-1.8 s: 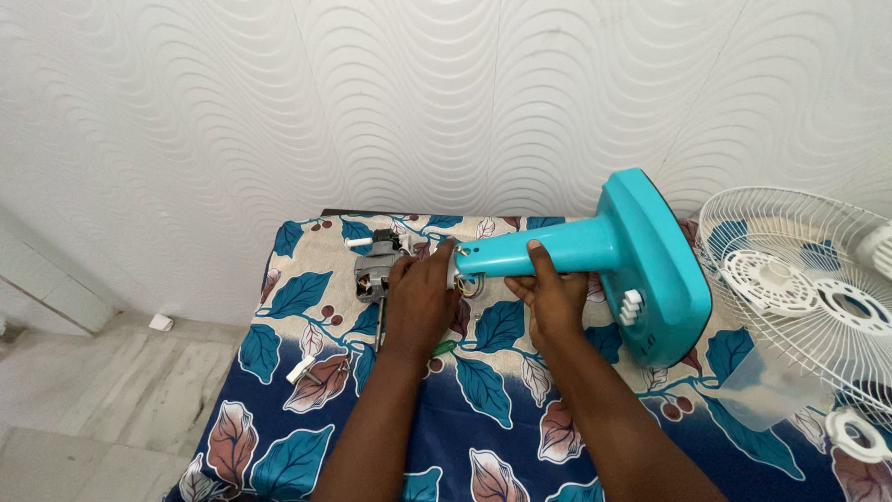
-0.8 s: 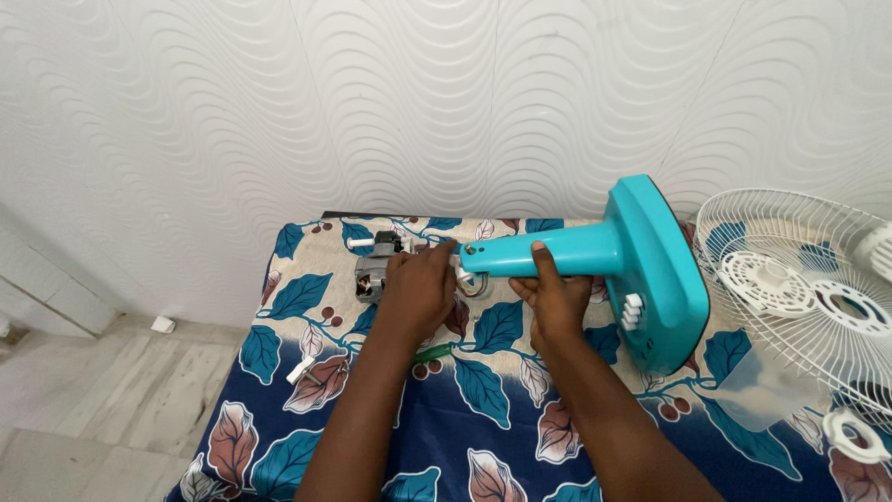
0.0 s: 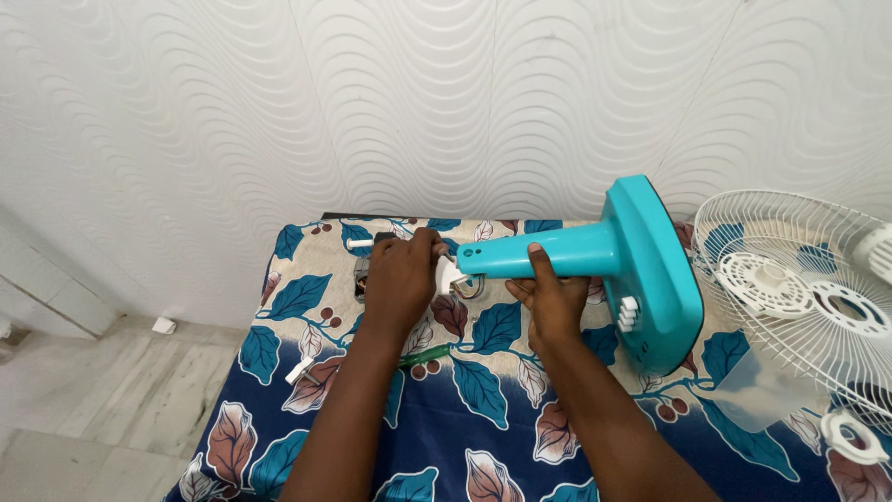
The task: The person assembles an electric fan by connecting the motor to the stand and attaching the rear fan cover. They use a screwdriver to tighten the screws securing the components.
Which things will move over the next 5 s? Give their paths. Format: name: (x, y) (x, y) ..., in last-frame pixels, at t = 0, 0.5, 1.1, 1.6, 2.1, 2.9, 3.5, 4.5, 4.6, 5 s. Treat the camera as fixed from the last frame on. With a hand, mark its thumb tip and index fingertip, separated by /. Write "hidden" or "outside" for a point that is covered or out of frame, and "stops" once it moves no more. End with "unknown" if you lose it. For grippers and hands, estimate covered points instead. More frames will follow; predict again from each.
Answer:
left hand: (442, 243)/(437, 244) (440, 244)/(434, 245) (438, 244)/(432, 244) (437, 250)/(431, 248) (445, 246)/(438, 242) (448, 252)/(444, 241) (451, 257)/(454, 247) (494, 324)/(489, 321) (513, 324)/(511, 328) (510, 326)/(497, 316)

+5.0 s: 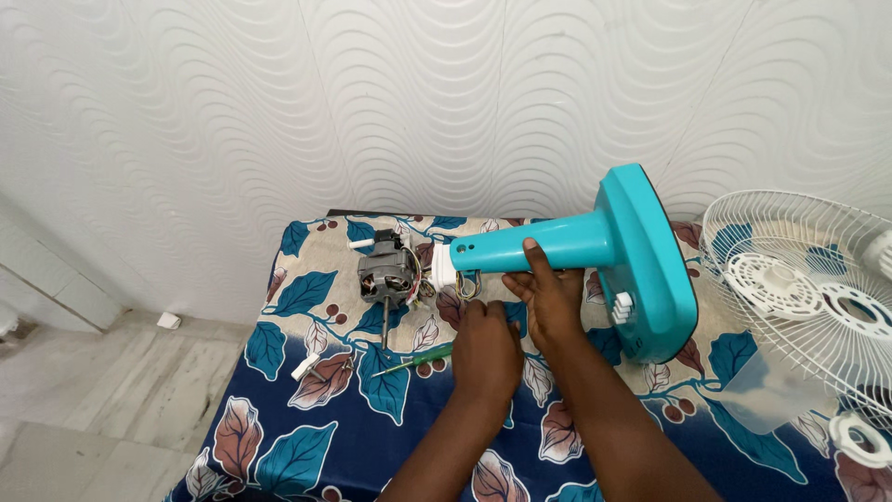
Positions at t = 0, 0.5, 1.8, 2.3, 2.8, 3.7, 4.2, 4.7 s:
green-handled screwdriver: (425, 357) (425, 357) (425, 357) (425, 357) (425, 357) (425, 357) (425, 357) (385, 369)
left hand: (515, 326)/(502, 316) (509, 317)/(483, 297) (444, 287)/(454, 273) (441, 275)/(455, 271) (440, 275)/(452, 270) (434, 270)/(454, 263) (431, 288)/(452, 267) (439, 293)/(451, 275)
right hand: (529, 245)/(538, 240) (527, 244)/(537, 239) (529, 241)/(539, 239) (529, 240)/(536, 239) (528, 243)/(537, 239) (509, 261)/(513, 297) (409, 348)/(410, 333) (414, 349)/(407, 333)

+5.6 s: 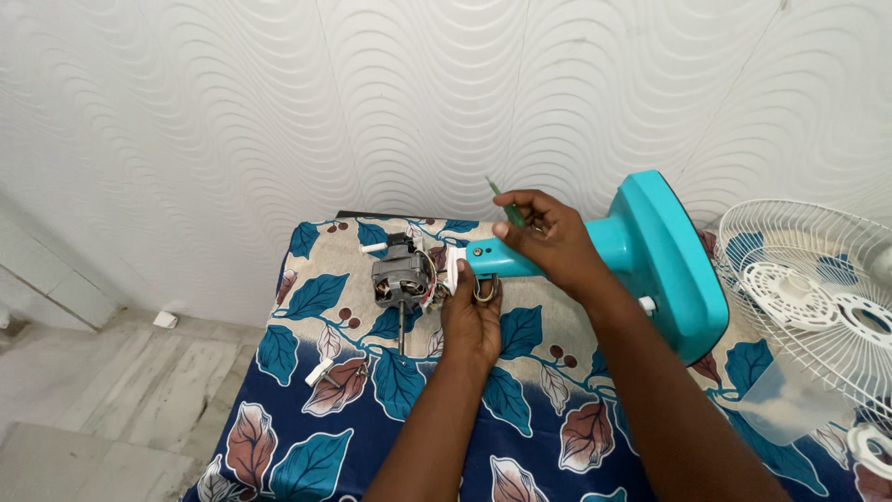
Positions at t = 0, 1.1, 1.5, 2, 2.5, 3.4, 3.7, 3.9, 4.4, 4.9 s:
green-handled screwdriver: (510, 211) (485, 208) (474, 211) (477, 220) (465, 218) (474, 217) (472, 214) (478, 221) (472, 217) (472, 218)
right hand: (500, 229)/(499, 207) (478, 213)/(472, 208) (468, 226)/(466, 187) (463, 234)/(453, 196) (458, 227)/(445, 184) (463, 226)/(449, 183) (467, 218)/(449, 175) (463, 237)/(453, 196) (466, 228)/(452, 189) (462, 225)/(451, 185)

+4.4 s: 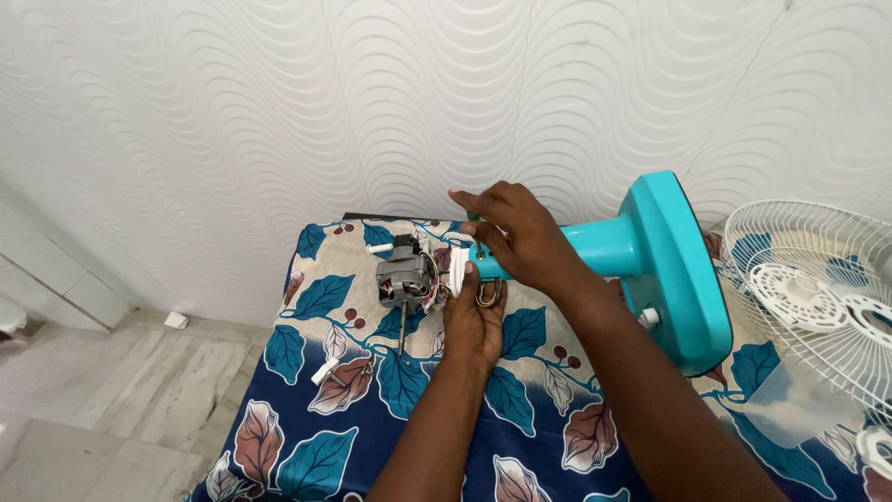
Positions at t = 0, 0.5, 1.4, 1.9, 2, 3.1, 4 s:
right hand: (470, 232)/(455, 193) (465, 228)/(454, 188) (470, 235)/(455, 189) (478, 225)/(459, 174) (478, 229)/(461, 178) (474, 239)/(455, 195) (469, 230)/(450, 196)

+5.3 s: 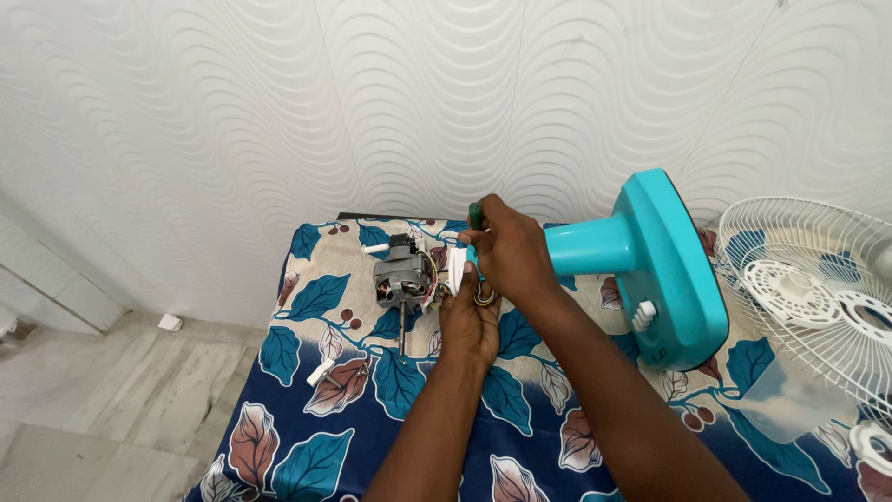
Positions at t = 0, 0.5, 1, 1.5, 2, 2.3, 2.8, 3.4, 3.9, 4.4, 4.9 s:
teal fan stand: (615, 247) (616, 247) (614, 247) (616, 244) (611, 245) (611, 245) (612, 244) (609, 243) (618, 234) (624, 227) (621, 227)
green-handled screwdriver: (475, 220) (481, 223) (548, 249) (545, 277) (561, 272) stops
left hand: (470, 267)/(475, 266) (470, 271)/(484, 271) (469, 264)/(474, 264) (469, 266)/(474, 262) (468, 266)/(481, 271) (472, 272)/(492, 285) (409, 251)/(403, 250) (388, 266)/(382, 265) (398, 281)/(383, 260) (403, 280)/(389, 259) (401, 248)/(399, 269)
right hand: (472, 228)/(481, 223) (464, 230)/(488, 223) (530, 247)/(537, 243) (523, 261)/(515, 278) (532, 249)/(529, 257) (531, 252)/(529, 260) (534, 250)/(531, 257) (533, 249)/(530, 253) (532, 251)/(539, 246) stops

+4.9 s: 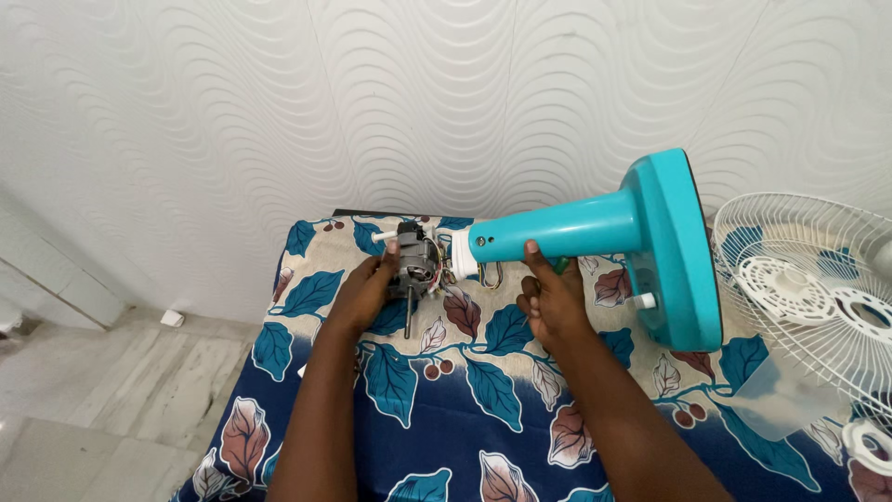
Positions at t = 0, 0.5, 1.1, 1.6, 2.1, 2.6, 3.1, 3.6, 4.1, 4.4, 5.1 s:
teal fan stand: (619, 223) (618, 221) (638, 222) (647, 231) (642, 230) (641, 233) (643, 228) (653, 227) (654, 228) (655, 225) (647, 206)
grey fan motor: (413, 264) (407, 267) (402, 250) (403, 247) (398, 248) (397, 245) (401, 246) (414, 255) (418, 261) (417, 257) (424, 288)
green-handled screwdriver: (560, 265) (561, 264) (571, 265) (575, 265) (568, 265) (571, 265) (571, 261) (587, 262) stops
left hand: (396, 244)/(396, 266) (409, 274)/(392, 264) (407, 279)/(381, 230) (414, 285)/(387, 232) (410, 286)/(383, 235) (410, 281)/(380, 233) (411, 272)/(390, 232) (422, 289)/(389, 232) (428, 301)/(397, 231) (420, 287)/(393, 238) (393, 252)/(400, 311)
right hand: (532, 245)/(541, 242) (531, 245)/(539, 245) (540, 242)/(549, 249) (548, 242)/(550, 250) (543, 243)/(534, 250) (555, 238)/(544, 242) (553, 238)/(553, 244) (568, 234)/(565, 241) (565, 236)/(570, 240) (569, 236)/(570, 240) (563, 230)/(571, 233)

